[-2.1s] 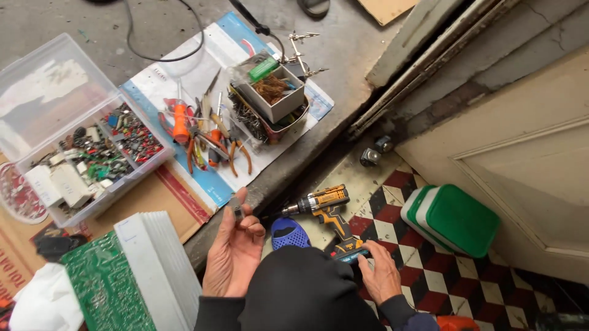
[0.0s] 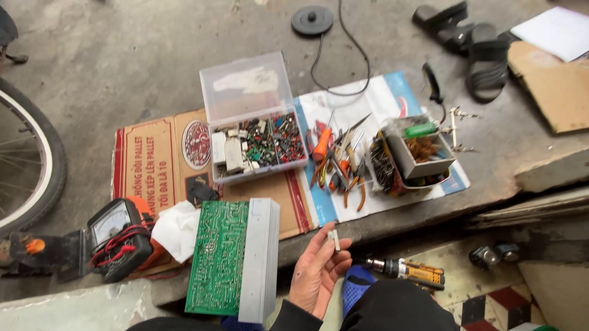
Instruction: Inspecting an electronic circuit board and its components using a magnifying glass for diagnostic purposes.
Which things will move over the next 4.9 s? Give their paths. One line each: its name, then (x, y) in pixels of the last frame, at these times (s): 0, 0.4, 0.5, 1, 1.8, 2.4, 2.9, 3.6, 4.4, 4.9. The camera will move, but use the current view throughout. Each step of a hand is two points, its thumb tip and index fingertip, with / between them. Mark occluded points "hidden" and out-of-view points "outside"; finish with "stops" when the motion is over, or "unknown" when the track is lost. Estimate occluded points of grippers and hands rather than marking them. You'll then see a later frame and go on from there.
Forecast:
black magnifying glass on a clip stand: (442, 109) (442, 109) (442, 109) (471, 92) (414, 215) (272, 303) (272, 301) (256, 296) stops
small three-legged transistor: (334, 240) (323, 237) (315, 239) (294, 228) (267, 254) (266, 265) (266, 274) (257, 278) stops
left hand: (331, 242)/(330, 224) (325, 243)/(318, 224) (319, 244)/(311, 226) (289, 232)/(289, 219) (259, 265)/(265, 243) (260, 288)/(257, 262) (265, 289)/(260, 266) (246, 282)/(249, 267) stops

